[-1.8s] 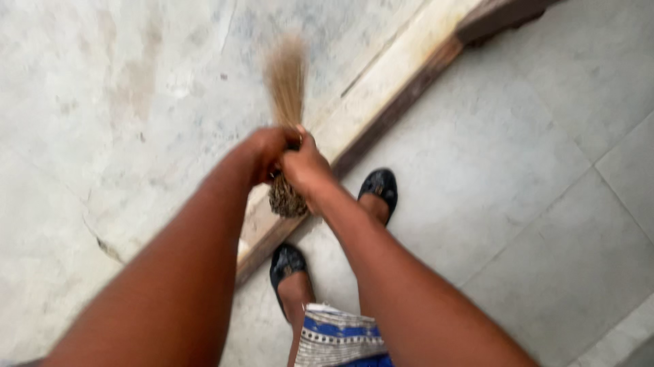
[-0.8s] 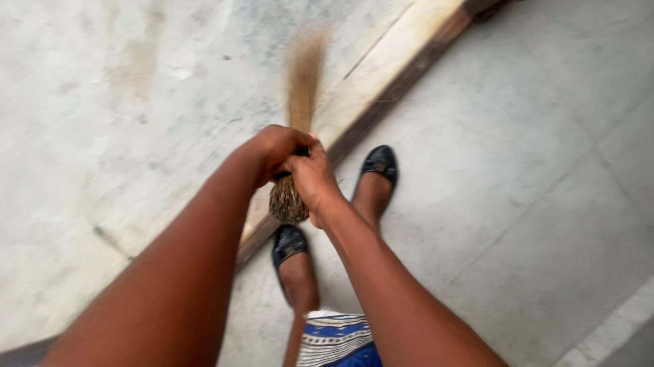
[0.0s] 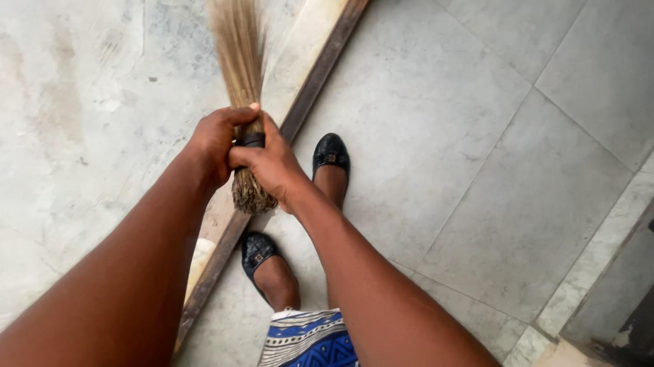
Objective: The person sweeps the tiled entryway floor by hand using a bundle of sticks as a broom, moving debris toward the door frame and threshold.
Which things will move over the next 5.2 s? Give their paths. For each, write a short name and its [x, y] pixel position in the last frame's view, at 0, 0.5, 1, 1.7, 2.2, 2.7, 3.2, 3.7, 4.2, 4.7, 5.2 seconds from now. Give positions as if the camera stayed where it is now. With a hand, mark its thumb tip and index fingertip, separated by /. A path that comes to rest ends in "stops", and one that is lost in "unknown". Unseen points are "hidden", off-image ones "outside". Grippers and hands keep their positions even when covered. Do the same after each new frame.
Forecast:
bundled stick broom: [244, 90] [249, 76] [352, 142] [553, 239] [569, 306] [565, 282] [575, 253] [598, 219] [591, 162] [637, 150] outside
left hand: [254, 105]/[259, 118] [267, 103]/[235, 81] [366, 189]/[333, 148] [540, 272]/[521, 254] [556, 323]/[543, 305] [555, 294]/[528, 289] [559, 257]/[536, 263] [585, 241]/[552, 239] [579, 177]/[564, 185] [638, 176]/[613, 190] outside/[618, 186]
right hand: [231, 165]/[246, 118] [245, 147]/[272, 99] [346, 192]/[362, 169] [533, 268]/[540, 256] [544, 310]/[548, 311] [546, 291]/[582, 298] [548, 259]/[579, 267] [564, 237]/[590, 236] [573, 207]/[594, 188] [609, 191]/[631, 165] [627, 187]/outside

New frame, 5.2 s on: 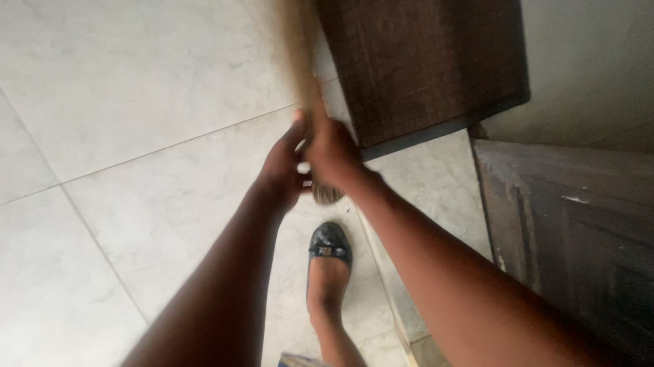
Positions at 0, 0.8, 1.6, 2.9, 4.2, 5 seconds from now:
bundled stick broom: [305, 76] [252, 78] outside outside outside outside
left hand: [295, 117]/[314, 132] [287, 130]/[299, 133] [294, 11]/[310, 37] outside/[290, 13] outside outside/[199, 6]
right hand: [302, 143]/[316, 80] [296, 144]/[284, 62] [327, 31]/[374, 14] [299, 57]/outside outside [224, 4]/outside

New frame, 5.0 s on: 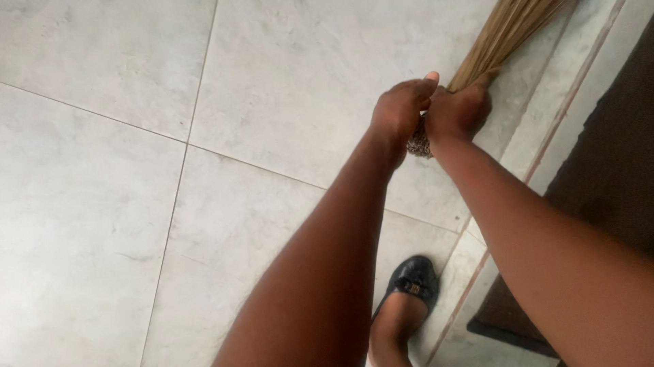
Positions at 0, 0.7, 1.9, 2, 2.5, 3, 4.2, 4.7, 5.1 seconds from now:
bundled stick broom: [482, 56] [382, 72] [515, 43] [513, 31] [419, 49] [204, 169] [230, 152] [101, 225] [79, 243]
left hand: [432, 75]/[431, 84] [366, 124]/[367, 137] [460, 77]/[441, 84] [461, 67]/[452, 72] [407, 78]/[393, 84] [260, 171]/[268, 185] [214, 193]/[230, 181] [116, 253]/[145, 252] [95, 262]/[127, 259]
right hand: [442, 87]/[500, 69] [358, 138]/[388, 105] [497, 71]/[532, 28] [484, 60]/[509, 42] [420, 64]/[424, 59] [290, 192]/[257, 159] [231, 162]/[248, 141] [135, 274]/[136, 229] [129, 284]/[120, 238]

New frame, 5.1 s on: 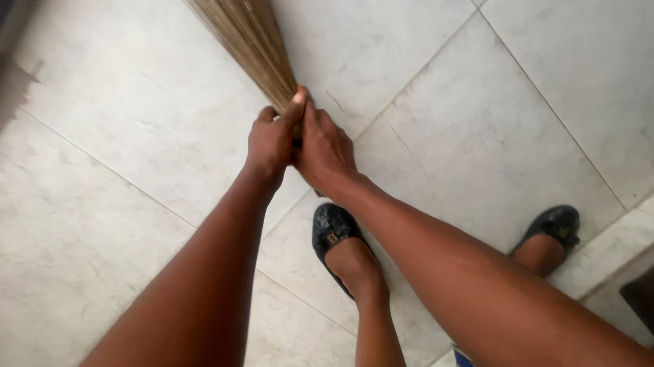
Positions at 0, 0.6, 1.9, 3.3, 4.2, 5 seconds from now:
bundled stick broom: [274, 76] [430, 2] outside [384, 0] [446, 52] [315, 90]
left hand: [300, 100]/[300, 119] [386, 39]/[384, 53] outside [414, 19]/[385, 39] [404, 85]/[394, 89] [342, 126]/[325, 117]
right hand: [292, 145]/[309, 92] [390, 60]/[455, 13] outside [415, 47]/outside [394, 107]/[450, 84] [346, 148]/[338, 79]

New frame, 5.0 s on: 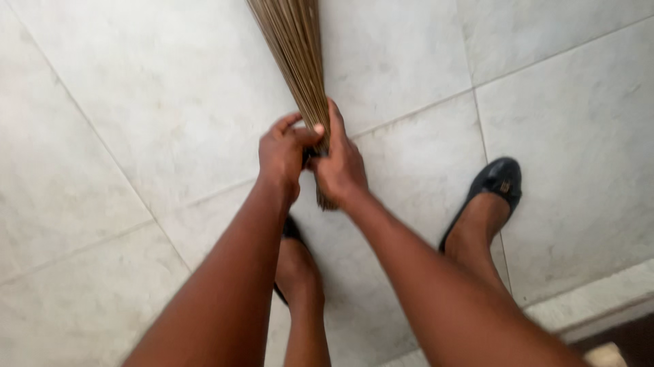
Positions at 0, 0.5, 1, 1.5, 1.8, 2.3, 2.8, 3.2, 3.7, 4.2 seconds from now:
bundled stick broom: [306, 87] [285, 79] [395, 65] outside outside outside outside outside outside [344, 4]
left hand: [316, 131]/[304, 117] [273, 102]/[292, 118] [336, 116]/[346, 126] [413, 41]/[417, 29] [563, 23]/[562, 19] outside outside outside [482, 1]/[459, 35] [372, 31]/[381, 65]
right hand: [311, 154]/[330, 86] [272, 139]/[307, 82] [333, 137]/[399, 105] [420, 58]/[488, 9] [556, 34]/[643, 4] [603, 9]/[649, 1] outside outside [469, 54]/[487, 2] [380, 83]/[386, 13]

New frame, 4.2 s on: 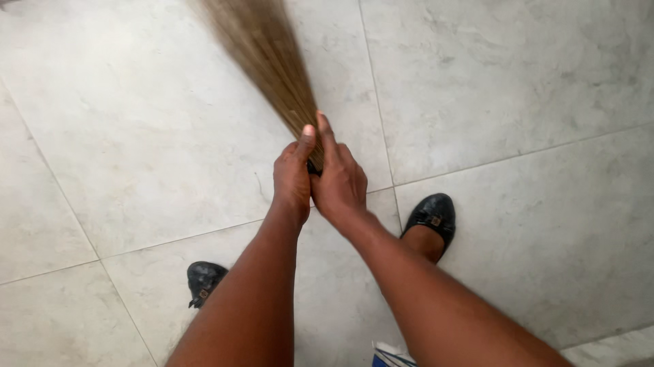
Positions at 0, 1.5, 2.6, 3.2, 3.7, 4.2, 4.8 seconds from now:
bundled stick broom: [289, 97] [165, 135] [200, 191] [193, 235] [230, 283] [281, 202] [319, 184]
left hand: [308, 124]/[320, 144] [231, 138]/[240, 131] [269, 186]/[266, 178] [242, 240]/[241, 224] [260, 262]/[281, 232] [313, 184]/[317, 150] [334, 156]/[354, 136]
right hand: [314, 163]/[323, 110] [256, 158]/[234, 116] [271, 181]/[266, 175] [236, 245]/[236, 227] [281, 265]/[269, 241] [343, 166]/[310, 154] [377, 130]/[348, 137]

